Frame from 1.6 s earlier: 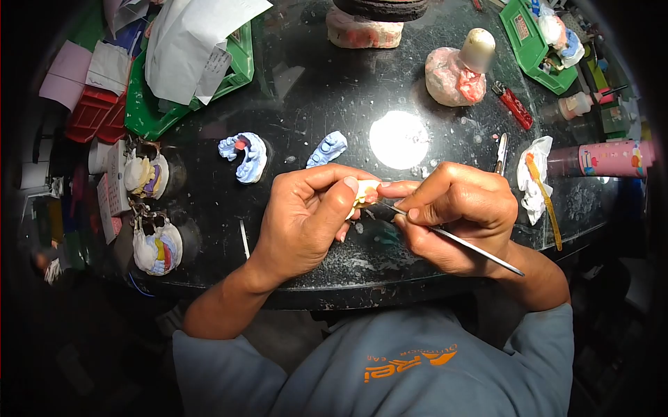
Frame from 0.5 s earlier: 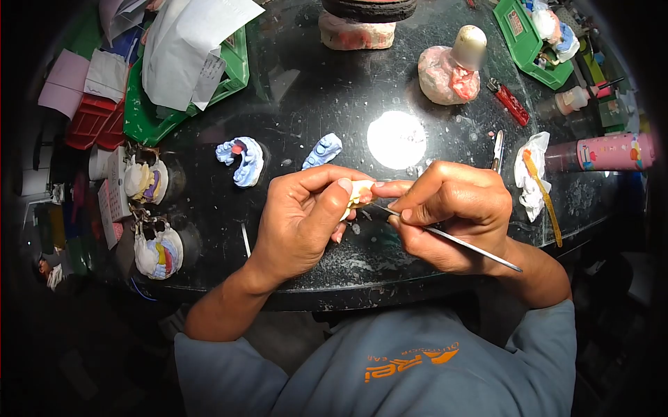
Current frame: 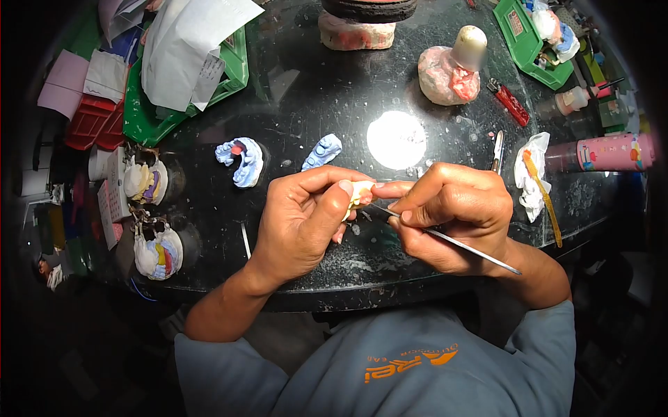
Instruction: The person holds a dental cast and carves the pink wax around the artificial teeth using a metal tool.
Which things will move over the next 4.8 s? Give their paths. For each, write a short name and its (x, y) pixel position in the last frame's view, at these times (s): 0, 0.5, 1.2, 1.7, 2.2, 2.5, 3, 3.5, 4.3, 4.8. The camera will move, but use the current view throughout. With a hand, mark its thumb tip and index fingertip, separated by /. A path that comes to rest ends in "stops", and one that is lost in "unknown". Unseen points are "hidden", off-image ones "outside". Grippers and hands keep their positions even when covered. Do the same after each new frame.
yellow dental cast with pink wax: (357, 196) (356, 198) (347, 222) (344, 220) (342, 225) (345, 228) stops
metal wax carving tool: (445, 237) (446, 236) (429, 243) (427, 261) (422, 263) (415, 270) stops
left hand: (349, 182)/(371, 188) (348, 179)/(372, 189) (339, 197)/(363, 219) (335, 193)/(361, 220) (331, 198)/(357, 223) (331, 201)/(356, 221) stops
right hand: (400, 222)/(413, 223) (402, 222)/(412, 223) (388, 228)/(402, 229) (387, 236)/(403, 237) (380, 242)/(400, 246) (381, 243)/(388, 247) (382, 244)/(384, 248) (382, 243)/(384, 249) (381, 242)/(388, 249) (385, 243)/(390, 249)

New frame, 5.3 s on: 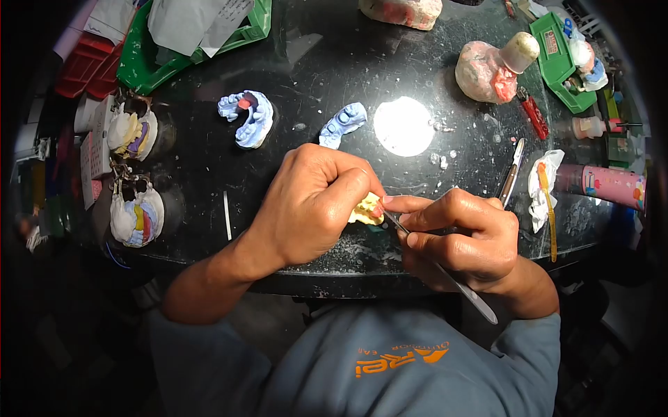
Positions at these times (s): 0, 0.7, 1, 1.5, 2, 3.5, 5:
yellow dental cast with pink wax: (366, 211) (366, 211) (367, 204) (365, 195) (380, 175) (404, 171) (403, 172)
metal wax carving tool: (439, 267) (442, 267) (461, 252) (459, 247) (479, 238) (474, 249) (474, 251)
right hand: (405, 230)/(417, 239) (407, 232)/(416, 237) (421, 219)/(438, 226) (416, 215)/(433, 216) (441, 202)/(457, 208) (430, 217)/(451, 222) (432, 215)/(450, 223)

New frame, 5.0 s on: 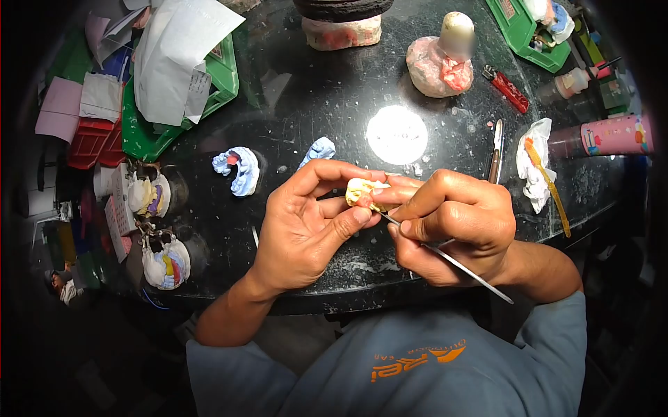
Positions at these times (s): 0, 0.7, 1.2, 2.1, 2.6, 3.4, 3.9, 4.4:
metal wax carving tool: (440, 253) (442, 254) (443, 254) (449, 243) (447, 247) (441, 253) (446, 245) (445, 245)
right hand: (392, 228)/(410, 232) (393, 229)/(410, 232) (392, 229)/(410, 233) (404, 218)/(420, 224) (406, 220)/(419, 223) (396, 229)/(411, 226) stops

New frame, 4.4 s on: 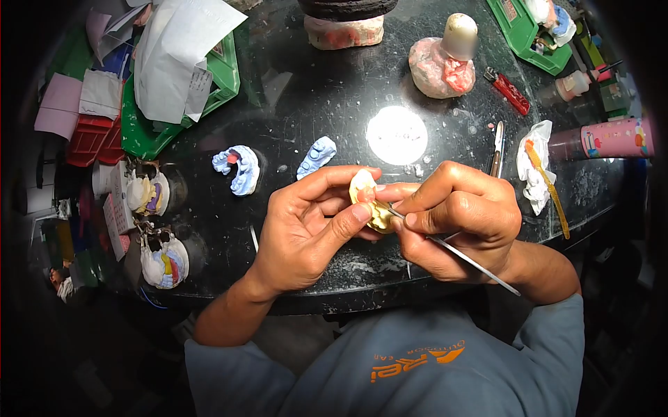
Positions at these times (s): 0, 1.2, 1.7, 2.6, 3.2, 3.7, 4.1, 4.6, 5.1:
yellow dental cast with pink wax: (369, 202) hidden (370, 201) (374, 206) (373, 205) (371, 204) (370, 201) (373, 205) (359, 215)
metal wax carving tool: (447, 246) (450, 244) (450, 244) (455, 241) (456, 241) (456, 243) (453, 243) (455, 222) (445, 249)
right hand: (397, 226)/(412, 226) (398, 221)/(420, 225) (400, 222)/(422, 226) (403, 221)/(426, 222) (403, 217)/(428, 219) (406, 216)/(426, 222) (406, 218)/(422, 224) (408, 194)/(425, 199) (403, 223)/(413, 222)

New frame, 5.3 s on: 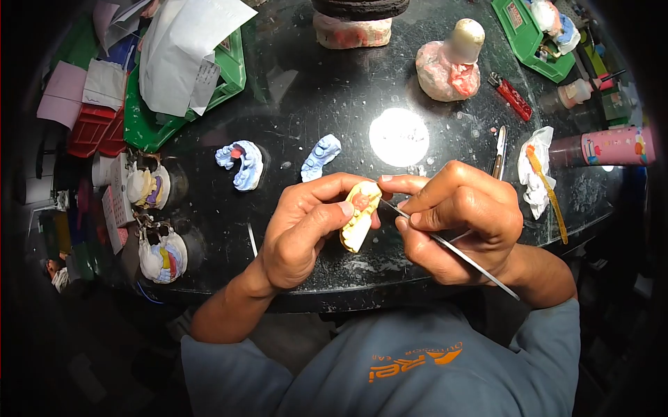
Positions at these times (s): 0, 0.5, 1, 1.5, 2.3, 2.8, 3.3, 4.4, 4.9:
yellow dental cast with pink wax: (359, 216) (377, 197) (372, 192) (370, 192) (369, 193) (366, 190) (361, 189) (370, 205) (366, 208)
metal wax carving tool: (448, 246) (460, 236) (452, 247) (445, 256) (444, 258) (462, 226) (463, 254) (460, 225) (454, 241)
left hand: (346, 204)/(380, 192) (370, 213)/(380, 174) (370, 208)/(377, 171) (366, 207)/(375, 171) (370, 206)/(379, 169) (371, 201)/(361, 164) (373, 201)/(355, 173) (357, 196)/(381, 177) (352, 191)/(382, 180)
right hand: (406, 221)/(417, 221) (416, 210)/(437, 219) (406, 221)/(422, 223) (401, 227)/(424, 233) (402, 224)/(426, 233) (417, 194)/(435, 204) (419, 231)/(432, 235) (413, 202)/(431, 204) (402, 215)/(422, 219)

